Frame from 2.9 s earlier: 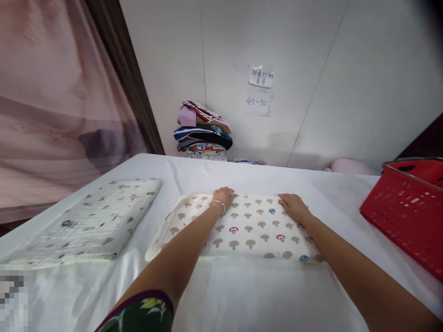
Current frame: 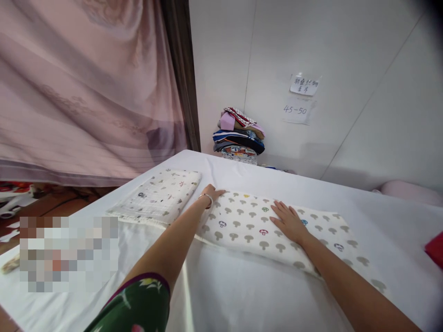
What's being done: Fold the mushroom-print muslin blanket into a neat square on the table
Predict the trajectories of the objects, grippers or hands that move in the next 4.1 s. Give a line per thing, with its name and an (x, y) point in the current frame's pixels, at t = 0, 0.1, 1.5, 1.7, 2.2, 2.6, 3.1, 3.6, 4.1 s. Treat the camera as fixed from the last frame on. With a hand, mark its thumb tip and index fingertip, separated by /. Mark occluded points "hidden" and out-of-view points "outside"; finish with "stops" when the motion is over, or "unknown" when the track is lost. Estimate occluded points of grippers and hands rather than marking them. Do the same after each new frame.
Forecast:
mushroom-print muslin blanket: hidden (273, 227) (271, 226) (273, 226) (272, 228) (311, 256) (314, 269) (305, 266) (300, 266)

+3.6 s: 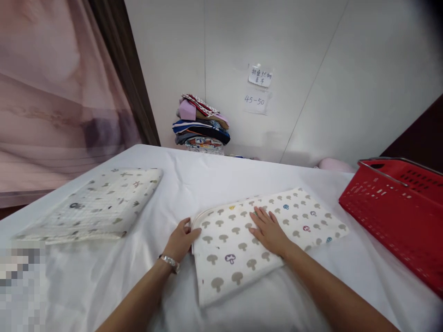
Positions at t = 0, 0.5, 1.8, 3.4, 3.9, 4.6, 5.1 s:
mushroom-print muslin blanket: (267, 235) (263, 237) (303, 217) (297, 214) (300, 217) (275, 226) (275, 232)
left hand: (200, 228)/(191, 219) (200, 226)/(190, 217) (333, 184)/(309, 168) (324, 218)/(309, 205) (287, 195)/(277, 186) (260, 192)/(256, 182) (277, 235)/(267, 215)
right hand: (252, 230)/(250, 214) (250, 220)/(249, 206) (338, 205)/(302, 194) (355, 206)/(330, 203) (334, 216)/(332, 211) (318, 267)/(318, 272) (290, 218)/(292, 205)

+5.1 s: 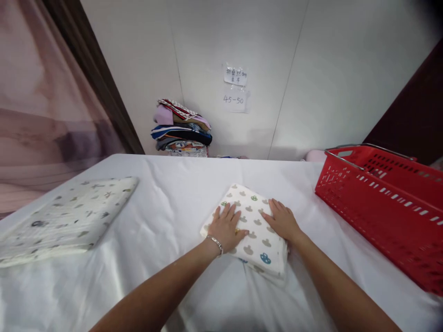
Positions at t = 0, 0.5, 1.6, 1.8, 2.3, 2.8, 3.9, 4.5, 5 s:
mushroom-print muslin blanket: (249, 227) (250, 226) (216, 220) (214, 221) (213, 221) (215, 218) stops
left hand: (248, 230)/(241, 212) (222, 219)/(214, 215) (188, 243)/(187, 229) (192, 254)/(191, 241) (191, 251)/(193, 246) (197, 248)/(199, 243) (198, 249)/(198, 243) (198, 246)/(200, 241) (203, 247)/(204, 239)
right hand: (263, 212)/(267, 199) (270, 207)/(269, 201) (249, 235)/(250, 217) (243, 243)/(239, 232) (236, 243)/(230, 239) (241, 243)/(232, 236) (250, 237)/(240, 232) stops

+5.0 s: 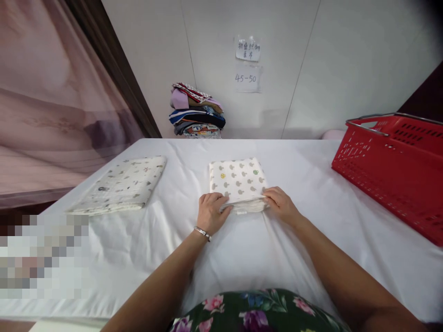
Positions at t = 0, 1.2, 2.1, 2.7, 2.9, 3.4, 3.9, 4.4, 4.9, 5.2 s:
left hand: (230, 206)/(229, 200) (224, 201)/(231, 200) (224, 209)/(229, 207) stops
right hand: (267, 198)/(261, 198) (266, 199)/(262, 199) (265, 205)/(258, 205) (273, 202)/(260, 201) (273, 203)/(260, 202) (267, 202)/(259, 202) (269, 200)/(260, 199) (270, 201)/(263, 202) (270, 206)/(262, 205) (276, 192)/(272, 193)

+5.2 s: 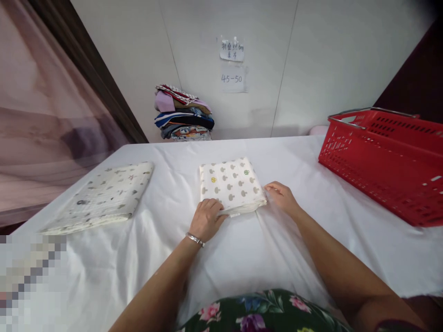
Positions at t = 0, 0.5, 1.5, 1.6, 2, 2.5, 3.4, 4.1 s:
mushroom-print muslin blanket: (231, 184) (229, 184) (229, 189) (230, 189) (229, 189) (231, 188) (210, 195) (209, 195)
left hand: (226, 214)/(223, 211) (225, 214)/(223, 211) (209, 202)/(208, 200) (208, 203)/(206, 199) (211, 207)/(206, 206) (211, 205)/(206, 201) (178, 187)/(176, 182) (225, 212)/(225, 202)
right hand: (267, 190)/(263, 192) (262, 193)/(268, 200) (250, 215)/(242, 201) (251, 215)/(242, 201) (251, 214)/(243, 202) (254, 188)/(257, 178) (247, 188)/(240, 183) (251, 207)/(247, 201)

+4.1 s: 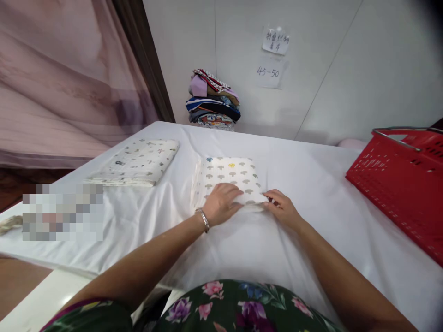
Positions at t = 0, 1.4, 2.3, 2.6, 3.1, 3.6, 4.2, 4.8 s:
left hand: (240, 201)/(242, 191) (252, 198)/(255, 199) (257, 200)/(257, 200) (256, 196)/(257, 198) (258, 199)/(260, 198) (260, 198)/(260, 197) (260, 196)/(261, 196) (262, 203)/(258, 203)

